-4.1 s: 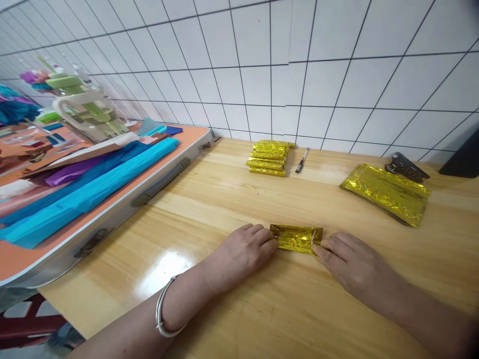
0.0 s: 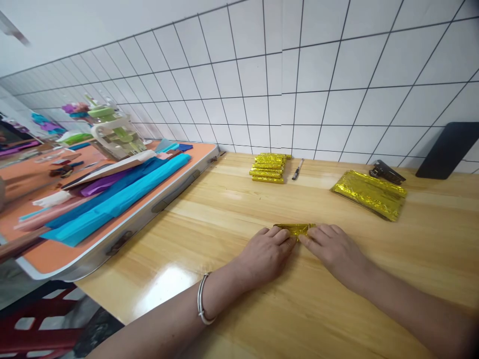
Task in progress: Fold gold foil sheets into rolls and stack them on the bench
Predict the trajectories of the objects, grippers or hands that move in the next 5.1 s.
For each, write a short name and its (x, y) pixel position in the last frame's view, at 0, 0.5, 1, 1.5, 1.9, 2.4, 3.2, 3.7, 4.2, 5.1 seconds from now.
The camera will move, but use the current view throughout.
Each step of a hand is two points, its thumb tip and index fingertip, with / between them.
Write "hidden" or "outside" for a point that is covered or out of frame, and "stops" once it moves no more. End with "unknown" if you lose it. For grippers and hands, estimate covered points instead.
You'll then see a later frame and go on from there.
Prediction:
folded gold foil sheet: (295, 232) (295, 232) (295, 232) (294, 232) (294, 232) (294, 233) (287, 260) (294, 270) (295, 258) (293, 241)
left hand: (292, 252)/(298, 243) (279, 247)/(289, 244) (286, 252)/(295, 241) (271, 247)/(285, 244) (272, 243)/(281, 244) (279, 236)/(270, 234) (283, 242)/(288, 243) (293, 269)/(305, 254) (290, 289)/(302, 259) (275, 252)/(291, 242)
right hand: (314, 245)/(302, 240) (323, 243)/(306, 242) (319, 248)/(300, 237) (330, 247)/(306, 243) (329, 248)/(311, 246) (314, 243)/(318, 245) (305, 283)/(302, 279) (313, 254)/(298, 240) (314, 258)/(300, 240) (317, 245)/(303, 239)

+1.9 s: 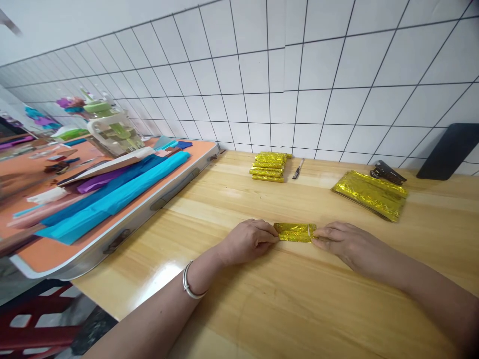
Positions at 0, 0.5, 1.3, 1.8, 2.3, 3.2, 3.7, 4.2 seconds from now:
folded gold foil sheet: (295, 232) (295, 233) (288, 260) (295, 270) (296, 258) (294, 241) (291, 240) (289, 239)
left hand: (272, 243)/(281, 244) (280, 235)/(271, 233) (284, 242)/(289, 243) (294, 269)/(306, 254) (291, 290)/(303, 260) (276, 252)/(292, 242) (268, 252)/(278, 249) (269, 249)/(273, 250)
right hand: (330, 248)/(311, 246) (315, 243)/(319, 245) (306, 283)/(303, 279) (314, 254)/(298, 240) (315, 258)/(301, 240) (317, 245)/(303, 239) (315, 244)/(306, 243) (313, 245)/(305, 238)

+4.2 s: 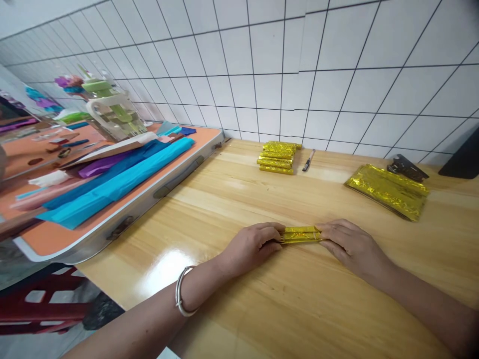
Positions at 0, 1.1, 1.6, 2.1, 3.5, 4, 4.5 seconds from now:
left hand: (279, 244)/(283, 245) (282, 238)/(287, 232) (283, 234)/(288, 234) (282, 238)/(288, 236) (288, 246)/(289, 242) (292, 236)/(286, 233) (293, 240)/(292, 235)
right hand: (327, 242)/(317, 234) (325, 234)/(324, 240) (322, 231)/(324, 237) (323, 230)/(316, 232) (319, 259)/(317, 232) (317, 260)/(317, 233) (325, 250)/(317, 233)

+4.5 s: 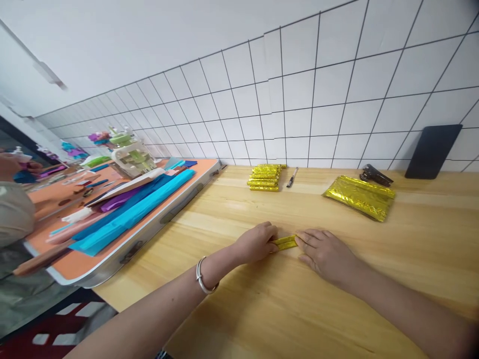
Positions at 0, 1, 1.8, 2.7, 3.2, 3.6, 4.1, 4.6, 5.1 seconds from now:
folded gold foil sheet: (289, 241) (284, 241) (283, 245) (328, 223) (335, 233) (341, 242) (353, 232) stops
left hand: (274, 247)/(274, 243) (277, 280)/(288, 247) (280, 256)/(273, 245) (339, 230)/(338, 232) (349, 239)/(351, 248) (352, 249)/(356, 250) (367, 258)/(368, 262) (362, 254)/(355, 264) (363, 259)/(359, 278)
right hand: (302, 253)/(295, 239) (294, 276)/(286, 242) (300, 269)/(288, 243) (332, 216)/(318, 217) (335, 216)/(318, 217) (341, 216)/(321, 220) (360, 199)/(341, 201) (363, 197)/(344, 199) (358, 200)/(340, 202)

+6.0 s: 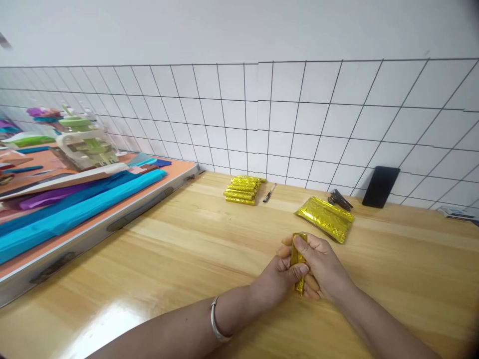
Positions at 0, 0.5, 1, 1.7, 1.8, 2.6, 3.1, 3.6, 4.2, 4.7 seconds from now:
folded gold foil sheet: (299, 263) (301, 249) (302, 250) (279, 243) (278, 244) (270, 248) hidden hidden (275, 239) (275, 243)
left hand: (313, 267)/(316, 284) (308, 261)/(311, 273) (300, 243)/(302, 249) (275, 216)/(280, 222) (273, 217)/(278, 223) (261, 213)/(265, 229) (257, 215)/(259, 230) (256, 217)/(259, 229) (269, 218)/(275, 227) (271, 220)/(277, 227)
right hand: (297, 238)/(286, 241) (303, 234)/(291, 238) (300, 237)/(290, 245) (282, 248)/(277, 259) (281, 249)/(278, 262) (282, 262)/(278, 254) (282, 261)/(277, 262) (281, 261)/(275, 254) (279, 249)/(282, 262) (276, 253)/(271, 252)

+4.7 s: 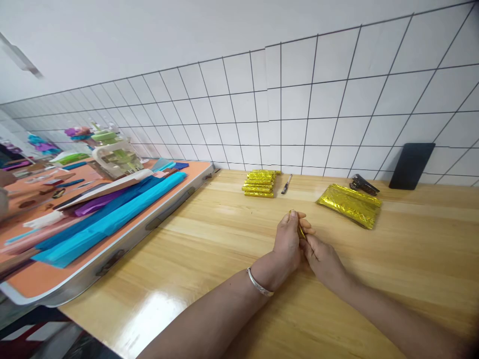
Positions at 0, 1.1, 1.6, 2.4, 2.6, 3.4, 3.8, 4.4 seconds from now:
folded gold foil sheet: (302, 232) (298, 233) (295, 231) (306, 220) (305, 220) (320, 225) (323, 225) (319, 234)
left hand: (296, 210)/(302, 217) (297, 209)/(300, 215) (291, 208)/(293, 207) (305, 212)/(312, 215) (307, 216)/(311, 219) (320, 229)/(322, 228) (318, 234)/(324, 225) (315, 230)/(314, 228)
right hand: (304, 242)/(298, 242) (301, 242)/(301, 252) (299, 248)/(302, 254) (306, 239)/(306, 249) (312, 235)/(312, 248) (324, 228)/(321, 228) (326, 226)/(324, 228) (325, 226)/(326, 218)

